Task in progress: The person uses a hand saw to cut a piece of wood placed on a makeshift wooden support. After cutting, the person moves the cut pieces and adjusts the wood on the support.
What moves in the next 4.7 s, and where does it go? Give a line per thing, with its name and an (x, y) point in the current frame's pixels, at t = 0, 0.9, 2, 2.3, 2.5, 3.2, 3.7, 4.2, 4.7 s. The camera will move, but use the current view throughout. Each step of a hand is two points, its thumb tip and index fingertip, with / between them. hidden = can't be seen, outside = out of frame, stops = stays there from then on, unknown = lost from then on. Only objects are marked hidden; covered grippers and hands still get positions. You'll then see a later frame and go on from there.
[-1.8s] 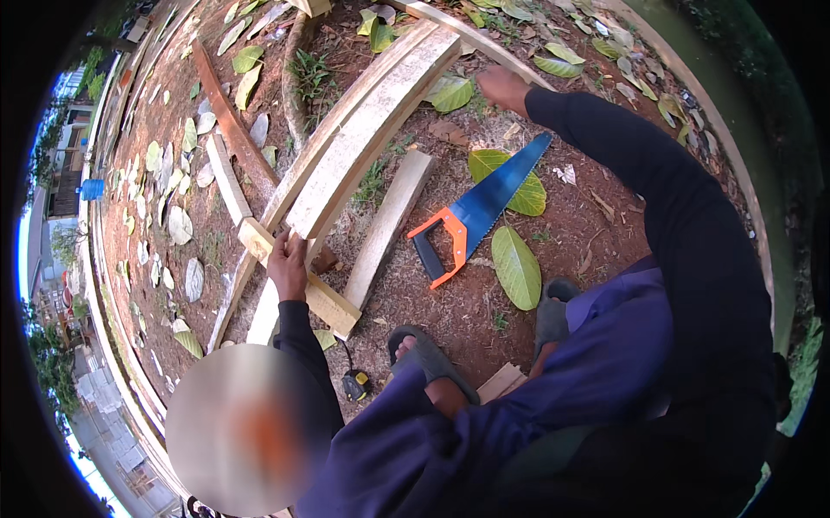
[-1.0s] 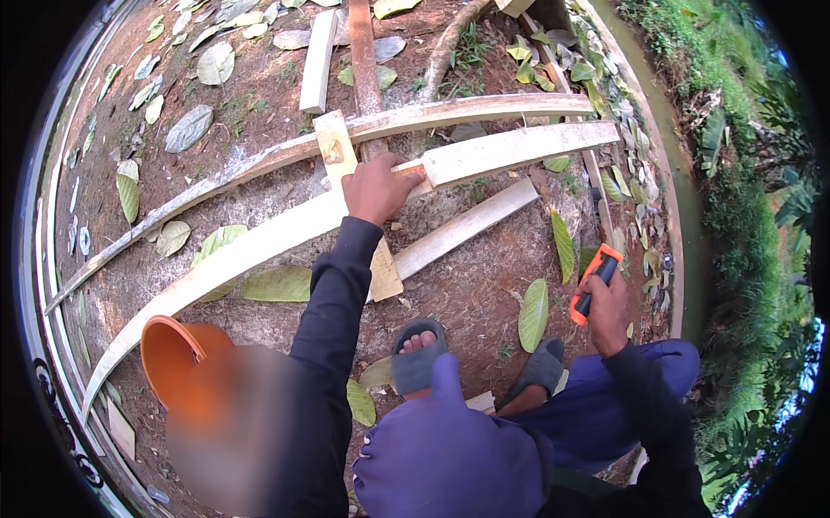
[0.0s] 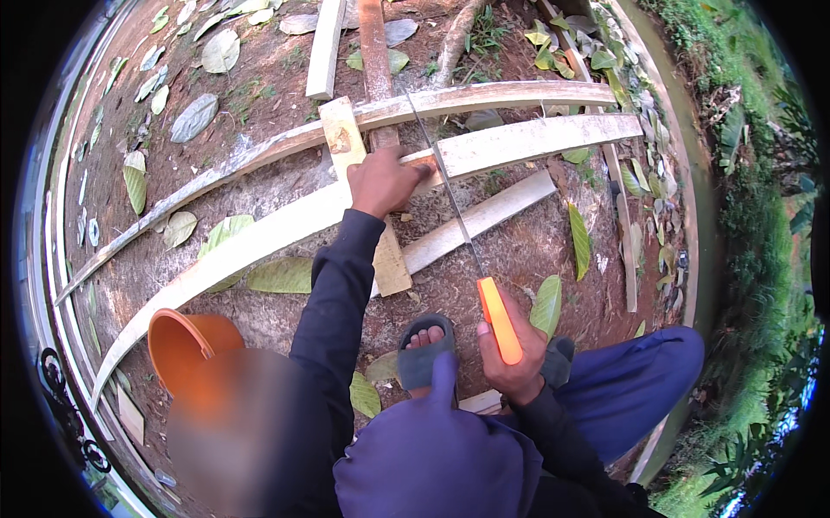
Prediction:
hand saw with orange handle: (472, 249) (474, 261) (472, 267) (471, 262) (468, 252) (473, 261) (471, 261) (457, 226) (454, 229)
short pale wooden beam: (545, 135) (547, 136) (545, 132) (545, 130) (544, 129) (545, 129) (543, 123) (537, 122) (428, 228)
left hand: (429, 168)/(406, 165) (543, 175)/(507, 142) (521, 161)/(489, 136) (517, 159)/(486, 135) (522, 162)/(489, 137) (520, 153)/(489, 127) (515, 152)/(482, 123) (513, 152)/(479, 124) (514, 106)/(512, 71)
right hand: (481, 324)/(498, 284) (480, 327)/(495, 290) (477, 324)/(490, 289) (475, 318)/(490, 284) (475, 306)/(490, 272) (484, 321)/(496, 287) (481, 317)/(492, 281) (470, 292)/(483, 255) (460, 275)/(473, 238)

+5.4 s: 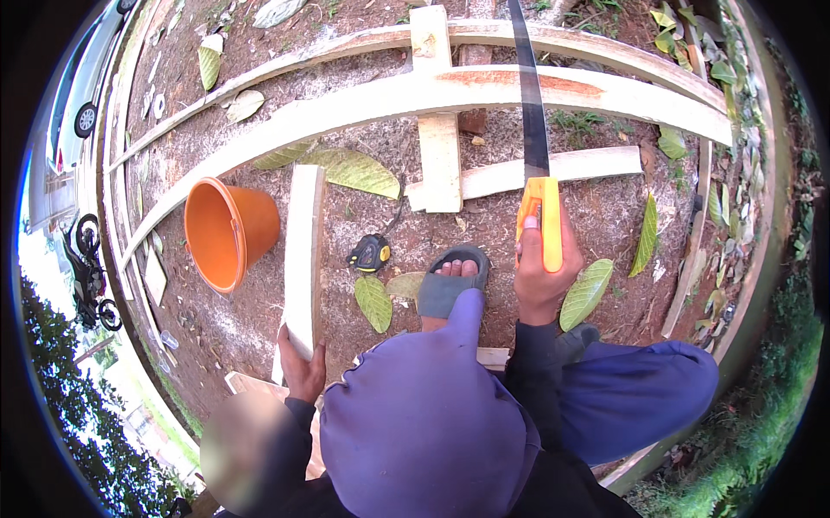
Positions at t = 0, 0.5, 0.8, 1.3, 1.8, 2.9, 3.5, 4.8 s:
hand saw with orange handle: (536, 149) (533, 145) (536, 142) (533, 160) (541, 200) (544, 240) (539, 120) (535, 221)
short pale wooden beam: (303, 265) (343, 315) stops
left hand: (319, 337)/(284, 317) (486, 80)/(468, 62) (499, 60)/(483, 70) (500, 64)/(477, 80) (494, 63)/(484, 66) (495, 63)/(483, 66) (501, 59)/(481, 75) (491, 66)/(479, 66)
right hand: (530, 223)/(547, 192) (526, 216)/(550, 183) (521, 219)/(547, 179) (531, 237)/(552, 197) (539, 284)/(561, 238) (533, 342)/(562, 298) (536, 202)/(554, 168) (526, 314)/(550, 273)

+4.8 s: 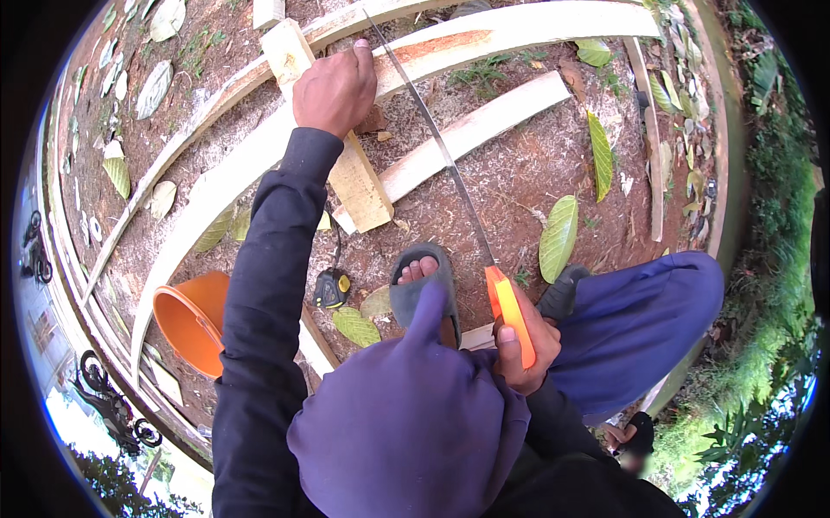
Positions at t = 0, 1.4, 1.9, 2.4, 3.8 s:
hand saw with orange handle: (467, 207) (463, 214) (467, 225) (466, 219) (446, 171)
left hand: (365, 56)/(354, 61) (360, 59)/(351, 64) (354, 66)/(349, 68) (366, 50)/(349, 72) (364, 62)/(347, 85)
right hand: (493, 306)/(503, 255) (501, 317)/(506, 271) (506, 326)/(510, 281) (510, 308)/(511, 264) (488, 266)/(488, 219)

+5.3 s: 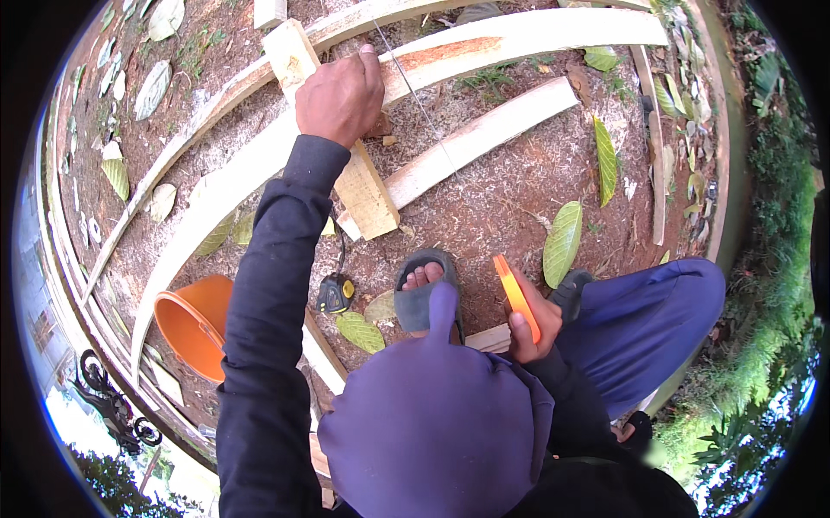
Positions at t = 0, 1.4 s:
hand saw with orange handle: (473, 207) (433, 91)
right hand: (510, 289)/(506, 245) (476, 192)/(470, 153)

